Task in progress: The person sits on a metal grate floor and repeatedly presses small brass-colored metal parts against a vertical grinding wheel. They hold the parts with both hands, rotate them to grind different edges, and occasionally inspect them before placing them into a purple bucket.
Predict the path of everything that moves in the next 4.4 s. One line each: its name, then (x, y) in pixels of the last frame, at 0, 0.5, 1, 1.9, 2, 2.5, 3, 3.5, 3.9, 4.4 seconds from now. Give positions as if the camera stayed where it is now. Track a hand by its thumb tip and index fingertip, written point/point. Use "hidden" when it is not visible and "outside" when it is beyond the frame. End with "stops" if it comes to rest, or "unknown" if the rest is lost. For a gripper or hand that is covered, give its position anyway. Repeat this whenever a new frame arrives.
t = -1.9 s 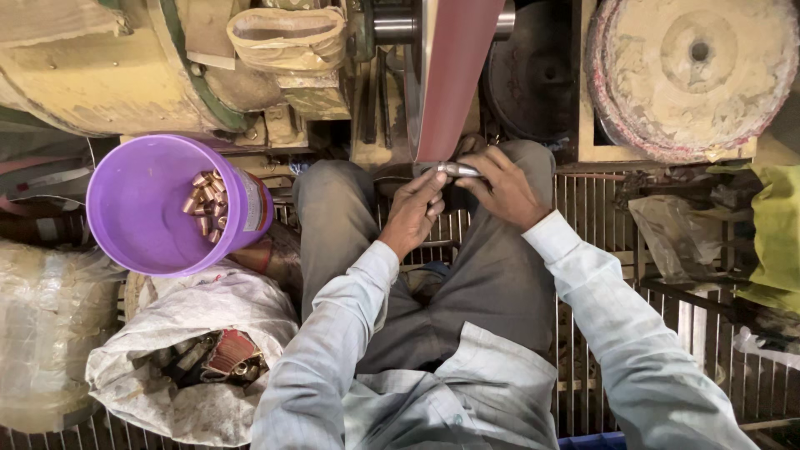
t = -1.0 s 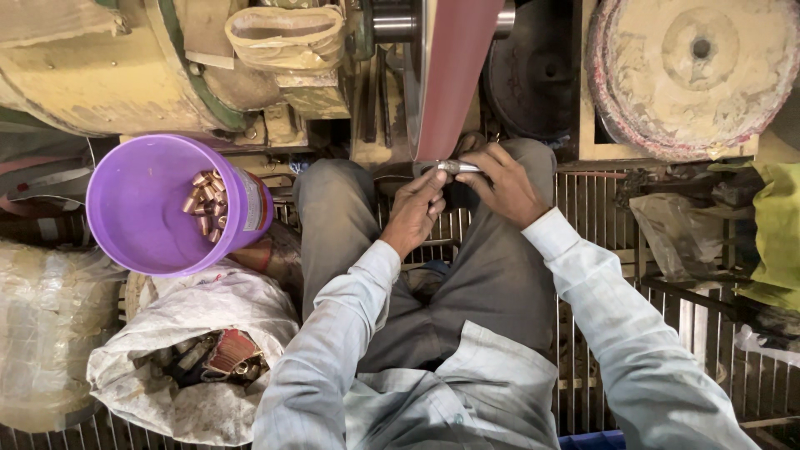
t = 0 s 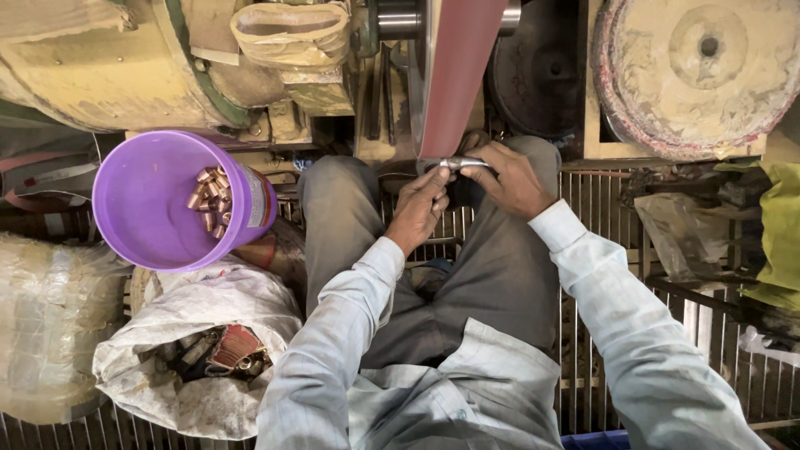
silver metal tube holder: (469, 162) (469, 162) (465, 165) (462, 164) (468, 164) (462, 165) (480, 228) (468, 282) (462, 291) (463, 298)
left hand: (441, 171)/(451, 165) (441, 171)/(451, 166) (440, 171)/(452, 168) (438, 173)/(450, 169) (440, 171)/(452, 166) (441, 173)/(452, 171) (443, 241)/(453, 211) (425, 297)/(420, 244) (421, 300)/(420, 275) (413, 297)/(416, 274)
right hand: (466, 171)/(468, 159) (466, 172)/(468, 157) (464, 166)/(470, 165) (467, 164)/(470, 163) (465, 176)/(471, 155) (467, 162)/(479, 168) (483, 240)/(478, 221) (473, 299)/(473, 268) (470, 315)/(465, 279) (469, 312)/(470, 282)

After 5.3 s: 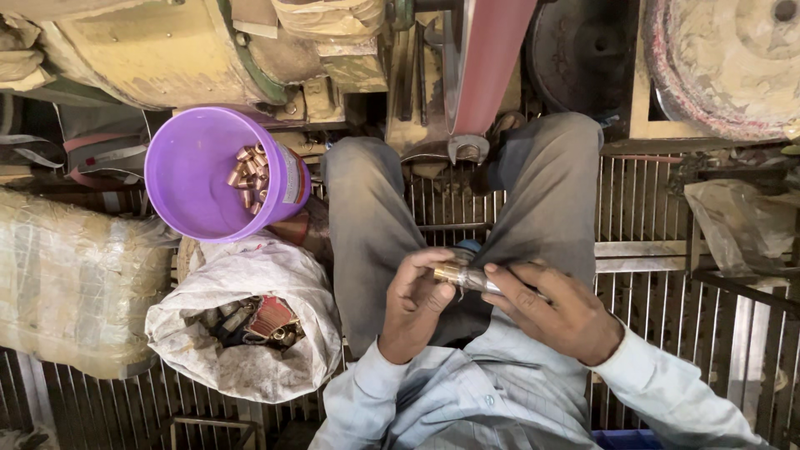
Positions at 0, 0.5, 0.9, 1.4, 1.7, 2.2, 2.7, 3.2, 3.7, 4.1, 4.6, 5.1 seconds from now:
silver metal tube holder: (484, 281) (476, 286) (472, 286) (478, 294) (479, 294) (477, 296) (476, 303) (482, 307) (499, 323) (495, 304) (512, 184) (501, 148)
small brass fitting: (445, 271) (439, 280) (435, 281) (442, 290) (440, 292) (442, 296) (443, 299) (427, 283) hidden hidden hidden hidden
left hand: (451, 289)/(450, 259) (449, 289)/(450, 265) (445, 290)/(446, 262) (442, 298)/(446, 267) (442, 302)/(444, 271) (432, 305)/(443, 276) (429, 309)/(447, 282) (431, 298)/(437, 274) (487, 342)/(486, 307) (491, 321)/(488, 283) (494, 192)/(507, 183) (483, 152)/(493, 142)
right hand: (492, 302)/(493, 269) (492, 313)/(486, 273) (491, 310)/(480, 274) (485, 316)/(485, 278) (484, 318)/(481, 278) (484, 303)/(469, 294) (485, 285)/(474, 319) (491, 329)/(478, 327) (488, 317)/(476, 291) (491, 298)/(474, 263) (519, 197)/(518, 174) (507, 159)/(507, 135)

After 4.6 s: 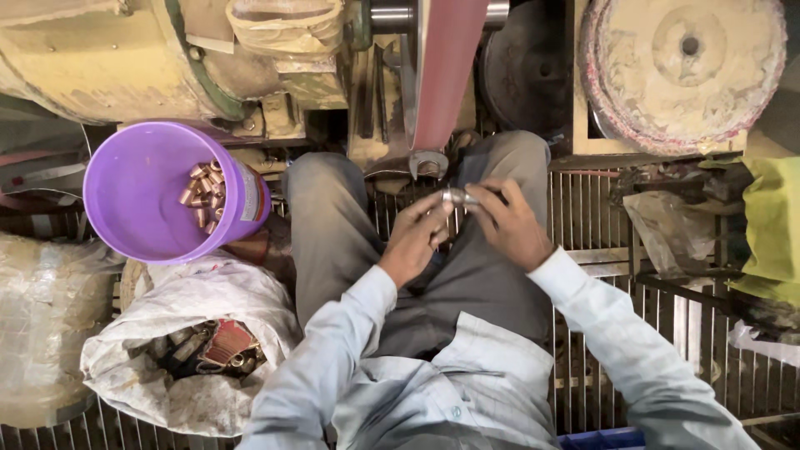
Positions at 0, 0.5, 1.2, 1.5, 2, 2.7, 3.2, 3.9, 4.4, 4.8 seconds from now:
silver metal tube holder: (465, 198) (453, 163) stops
left hand: (449, 205)/(461, 196) (437, 167)/(446, 158) (434, 165)/(443, 160) (433, 165)/(442, 162) (433, 165)/(441, 163) (435, 168)/(444, 163) (430, 166)/(439, 163) stops
right hand: (472, 209)/(470, 187) (460, 174)/(459, 152) (455, 172)/(455, 153) (453, 173)/(455, 153) (454, 172)/(452, 153) (455, 177)/(455, 153) (450, 173)/(452, 152) stops

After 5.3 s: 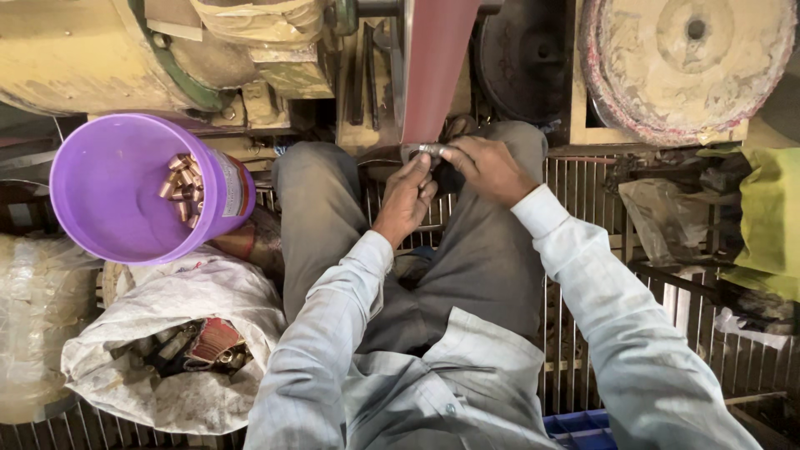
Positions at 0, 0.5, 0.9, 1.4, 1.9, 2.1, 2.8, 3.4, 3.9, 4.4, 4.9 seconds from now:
silver metal tube holder: (439, 150) (464, 224) (463, 272) (444, 294) (438, 302) (435, 304) (426, 315) (415, 313) (400, 306) (388, 293) (397, 294)
small brass fitting: hidden (416, 241) (397, 266) (400, 285) (402, 292) (402, 298) (399, 306) hidden hidden hidden hidden
left hand: (423, 157)/(435, 156) (445, 234)/(455, 217) (383, 270)/(395, 221) (394, 302)/(398, 247) (401, 299)/(409, 265) (398, 301)/(411, 277) (396, 312)/(402, 293) (387, 310)/(402, 298) (376, 277)/(384, 290) (358, 263)/(373, 281) (358, 265)/(372, 284)
right hand: (448, 154)/(449, 148) (478, 233)/(468, 229) (464, 291)/(465, 261) (447, 315)/(449, 278) (449, 321)/(446, 285) (451, 326)/(444, 289) (465, 325)/(435, 296) (455, 322)/(426, 299) (415, 320)/(407, 292) (391, 305)/(397, 284) (389, 307)/(394, 295)

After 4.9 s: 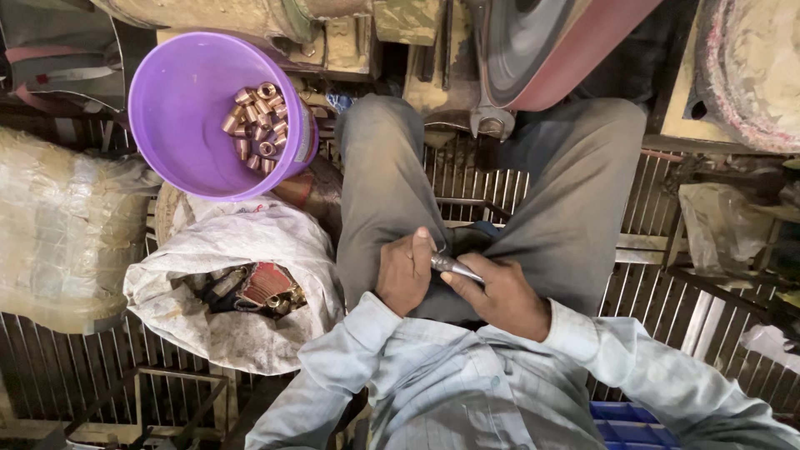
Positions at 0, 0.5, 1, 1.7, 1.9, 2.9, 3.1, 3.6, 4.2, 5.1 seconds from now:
silver metal tube holder: (458, 267) (462, 270) (475, 277) (452, 268) (454, 264) (493, 271) (523, 261) (547, 153) (545, 124) (540, 121)
left hand: (422, 231)/(429, 253) (428, 245)/(443, 267) (440, 243)/(442, 265) (419, 227)/(428, 251) (431, 235)/(428, 233) (451, 242)/(473, 245) (498, 267)/(511, 246) (521, 164)/(525, 148) (520, 134)/(523, 121) (512, 129)/(514, 122)
right hand: (449, 280)/(454, 268) (467, 282)/(472, 295) (469, 296)/(474, 270) (444, 280)/(449, 260) (446, 275)/(451, 265) (499, 284)/(484, 288) (520, 275)/(507, 269) (550, 165)/(557, 142) (547, 137)/(555, 113) (544, 132)/(549, 109)

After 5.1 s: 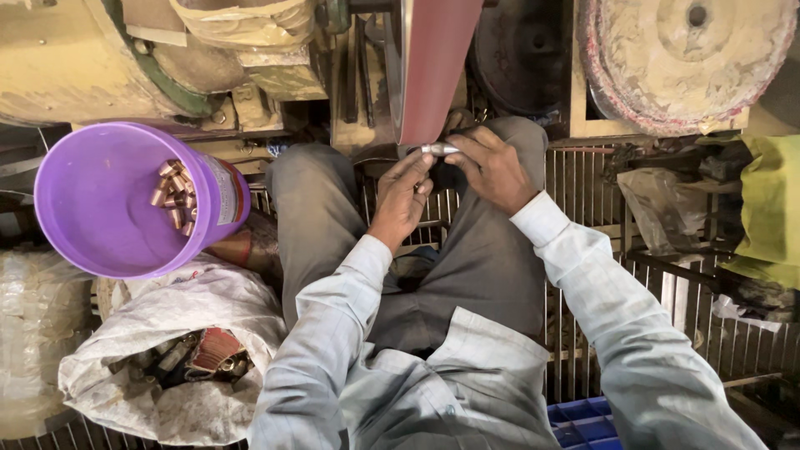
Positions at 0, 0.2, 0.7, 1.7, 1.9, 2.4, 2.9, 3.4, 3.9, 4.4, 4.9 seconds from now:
silver metal tube holder: (446, 149) (446, 150) (446, 152) (448, 152) (448, 150) (446, 152) (444, 150) (443, 151) (462, 242) (448, 291) (439, 306)
small brass fitting: hidden hidden hidden hidden hidden hidden hidden hidden (399, 249) (403, 293) (398, 301)
left hand: (424, 160)/(428, 152) (424, 159)/(429, 153) (425, 158)/(432, 147) (424, 158)/(433, 147) (423, 157)/(432, 148) (421, 157)/(432, 151) (421, 157)/(430, 148) (422, 156)/(433, 150) (383, 252)/(398, 208) (395, 308)/(401, 248) (402, 306)/(410, 285)
right hand: (449, 159)/(447, 138) (450, 158)/(446, 140) (447, 161)/(446, 143) (447, 163)/(448, 142) (447, 160)/(446, 142) (449, 154)/(449, 147) (444, 159)/(444, 142) (450, 142)/(453, 162) (476, 252)/(469, 237) (455, 314)/(461, 279) (453, 332)/(452, 293)

